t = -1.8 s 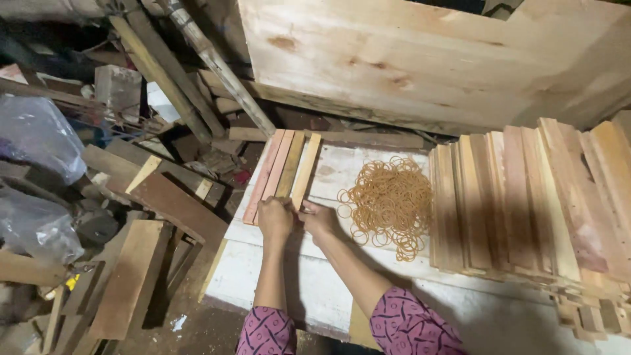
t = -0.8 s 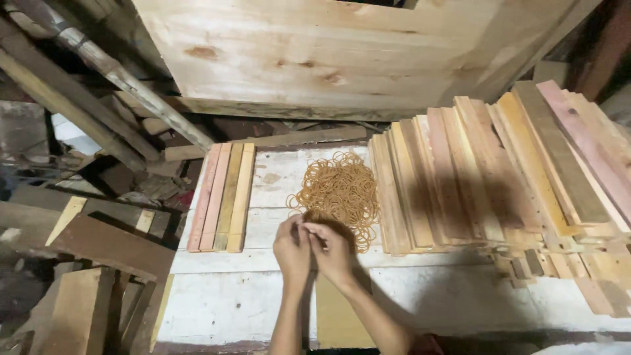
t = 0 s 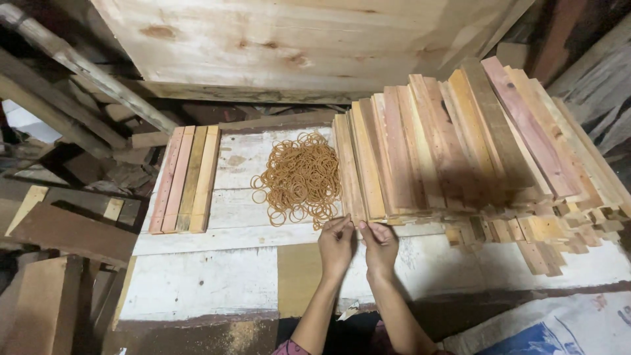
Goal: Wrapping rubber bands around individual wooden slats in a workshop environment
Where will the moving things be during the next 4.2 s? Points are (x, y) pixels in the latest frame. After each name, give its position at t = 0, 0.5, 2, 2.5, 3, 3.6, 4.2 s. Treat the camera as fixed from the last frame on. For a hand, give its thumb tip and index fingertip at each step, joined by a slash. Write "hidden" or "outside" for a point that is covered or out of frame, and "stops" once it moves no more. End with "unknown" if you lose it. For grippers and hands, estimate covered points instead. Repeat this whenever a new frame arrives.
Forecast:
light tan wooden slat: (347, 170) (344, 182) (266, 259) (266, 256) (268, 253) (265, 257) (265, 263)
tan rubber band: hidden hidden hidden hidden (306, 183) (317, 211) (316, 251)
left hand: (350, 223)/(351, 215) (350, 234)/(337, 221) (312, 253)/(310, 236) (311, 249)/(308, 232) (311, 249)/(308, 231) (309, 253)/(308, 234) (314, 262)/(314, 236)
right hand: (361, 224)/(368, 224) (355, 240)/(353, 231) (329, 231)/(328, 233) (323, 215)/(319, 214) (300, 184)/(295, 181) (322, 205)/(320, 198) (303, 272)/(309, 270)

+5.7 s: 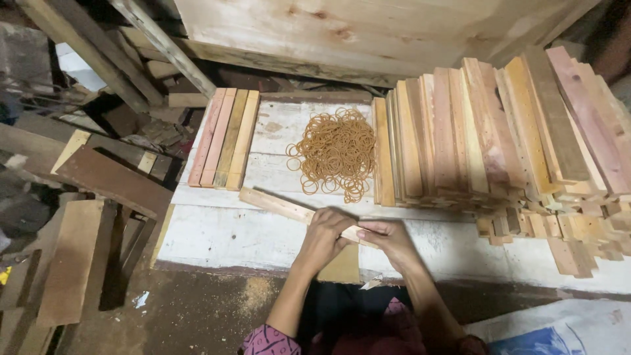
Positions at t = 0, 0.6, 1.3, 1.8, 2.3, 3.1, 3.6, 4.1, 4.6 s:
light tan wooden slat: (308, 216) (319, 190) (320, 219) (314, 228) (305, 233) (292, 224) (296, 225) (294, 219) (296, 224)
tan rubber band: hidden hidden (263, 250) (262, 246) (250, 247) (242, 247) stops
tan rubber band: hidden hidden hidden hidden hidden (350, 156) (356, 189) (346, 215) (348, 205)
left hand: (355, 243)/(358, 225) (342, 233)/(334, 192) (309, 244)/(311, 214) (348, 229)/(350, 210) (351, 233)/(349, 215) (339, 214)/(335, 198) (344, 221)/(342, 200) (343, 208)/(341, 187) (348, 218)/(346, 198)
right hand: (359, 232)/(359, 221) (356, 226)/(357, 216) (367, 200)/(379, 192) (382, 208)/(384, 196) (371, 216)/(378, 210) (351, 158)/(350, 150) (353, 197)/(361, 182) (338, 229)/(344, 227) (371, 198)/(366, 190)

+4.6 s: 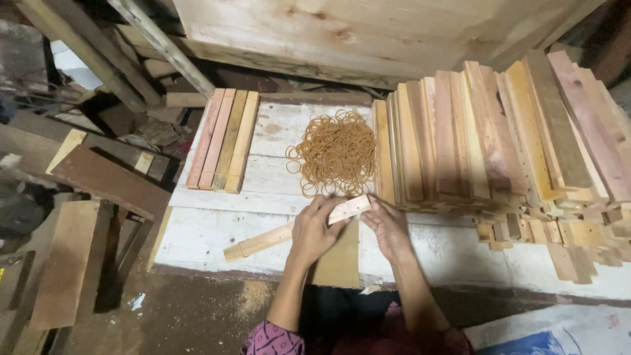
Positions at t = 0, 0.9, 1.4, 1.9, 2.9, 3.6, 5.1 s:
light tan wooden slat: (297, 229) (315, 172) (336, 157) (315, 166) (258, 136) (256, 143) (256, 143)
golden orange wooden slat: (385, 152) (385, 152) (385, 152) (385, 152) (385, 152) (385, 152) (308, 192)
tan rubber band: (241, 249) (281, 125) (327, 103) hidden hidden hidden hidden
tan rubber band: (349, 209) (349, 222) (346, 222) hidden hidden hidden hidden
left hand: (349, 222)/(347, 202) (350, 214)/(341, 202) (348, 215)/(343, 200) (314, 205)/(308, 195) (255, 168)/(254, 167) (374, 213)/(377, 195) (276, 196)/(264, 188)
right hand: (372, 202)/(367, 194) (355, 229)/(361, 208) (354, 221)/(349, 216) (311, 210)/(320, 187) (259, 170)/(259, 156) (399, 214)/(400, 213) (348, 182)/(352, 181)

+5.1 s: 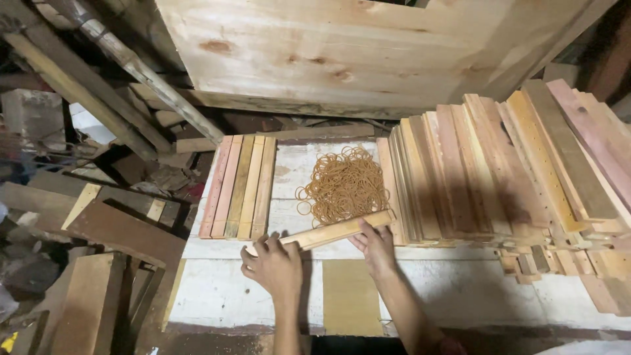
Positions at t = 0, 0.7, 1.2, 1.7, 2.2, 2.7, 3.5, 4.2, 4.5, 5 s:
golden orange wooden slat: (320, 236) (313, 253) (316, 255) (307, 256) (304, 255) (302, 256) (299, 252) (301, 264) (319, 242) (329, 212)
tan rubber band: hidden hidden hidden hidden (355, 192) (367, 201) (356, 231) hidden hidden hidden
left hand: (289, 243)/(277, 235) (355, 252)/(351, 234) (362, 253)/(358, 237) (358, 247)/(347, 232) (356, 247)/(346, 234) (352, 247)/(345, 235) (349, 236)/(345, 218) (357, 259)/(353, 241) (382, 273)/(372, 240) (354, 259)/(344, 244)
right hand: (360, 222)/(365, 220) (389, 227)/(384, 217) (385, 231)/(386, 223) (356, 204)/(352, 199) (355, 192)/(350, 187) (370, 204)/(368, 190) (390, 242)/(377, 231) (361, 241)/(360, 232) (388, 263)/(384, 252) (359, 268)/(357, 255)

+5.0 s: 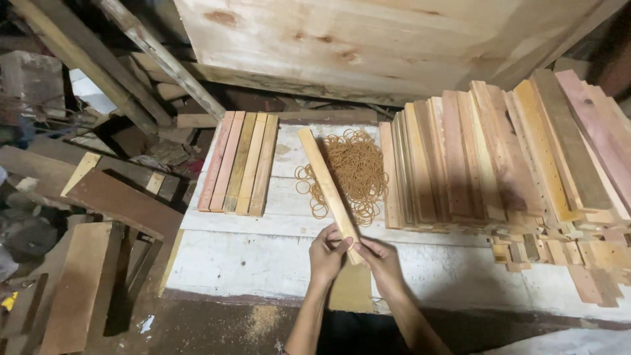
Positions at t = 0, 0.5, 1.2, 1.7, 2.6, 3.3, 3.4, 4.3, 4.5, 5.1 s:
golden orange wooden slat: (328, 191) (318, 216) (302, 227) (301, 231) (299, 229) (295, 222) (297, 227) (309, 185) (347, 168) (342, 165)
tan rubber band: hidden hidden (246, 245) (245, 245) (244, 246) (238, 248) (241, 249) (260, 155) (334, 120) (327, 112)
tan rubber band: hidden hidden hidden hidden (356, 196) (354, 208) (347, 205) hidden hidden hidden
left hand: (350, 239)/(341, 224) (291, 245)/(298, 233) (340, 223)/(339, 207) (346, 228)/(341, 212) (344, 226)/(341, 210) (342, 210)/(339, 192) (345, 216)/(343, 197) (346, 218)/(358, 190) (352, 213)/(329, 193) (354, 216)/(347, 206)
right hand: (354, 247)/(353, 235) (358, 181)/(379, 171) (364, 197)/(365, 194) (363, 188)/(362, 181) (354, 196)/(364, 189) (382, 220)/(373, 216) (374, 203)/(364, 201) (372, 214)/(370, 208) (366, 221)/(369, 212) (362, 214)/(363, 209)

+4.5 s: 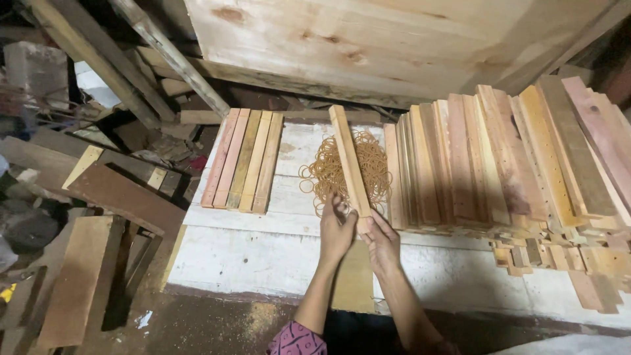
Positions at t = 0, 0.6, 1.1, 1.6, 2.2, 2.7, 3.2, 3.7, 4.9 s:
golden orange wooden slat: (351, 168) (346, 164) (320, 170) (284, 159) (282, 165) stops
pinkish wooden slat: (393, 175) (393, 175) (393, 175) (393, 175) (393, 175) (393, 175) (393, 175) (396, 188) (312, 234)
left hand: (356, 212)/(333, 192) (357, 215)/(350, 206) (314, 206)/(313, 199) (270, 191)/(273, 187) (299, 194)/(295, 185) (385, 227)/(384, 215) (400, 226)/(386, 214) (399, 231)/(389, 215) (363, 235)/(359, 208)
right hand: (369, 220)/(372, 211) (365, 213)/(367, 209) (314, 211)/(323, 191) (279, 194)/(286, 179) (303, 198)/(298, 187) (409, 240)/(415, 237) (402, 238)/(404, 233) (413, 218)/(395, 223) (376, 211)/(379, 204)

